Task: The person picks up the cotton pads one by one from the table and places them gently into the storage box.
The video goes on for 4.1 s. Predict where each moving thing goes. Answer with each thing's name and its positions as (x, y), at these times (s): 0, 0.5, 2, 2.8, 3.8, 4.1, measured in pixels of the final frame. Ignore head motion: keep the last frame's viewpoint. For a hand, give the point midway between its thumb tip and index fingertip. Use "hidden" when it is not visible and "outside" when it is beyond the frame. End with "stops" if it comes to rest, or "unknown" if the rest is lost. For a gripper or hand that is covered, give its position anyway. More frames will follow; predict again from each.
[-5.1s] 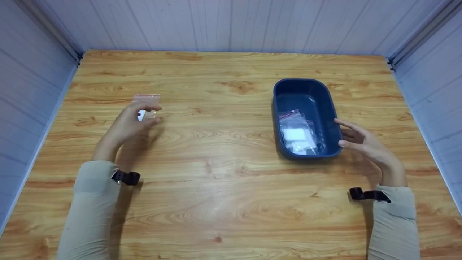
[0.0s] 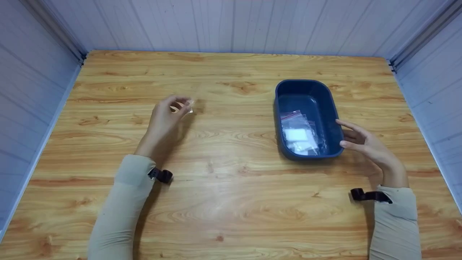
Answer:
white cotton pad in clear zip bag: (189, 107) (208, 108) (256, 103) (279, 99) (300, 106) (302, 105)
left hand: (188, 102) (204, 107) (251, 107) (269, 105) (290, 108) (294, 109)

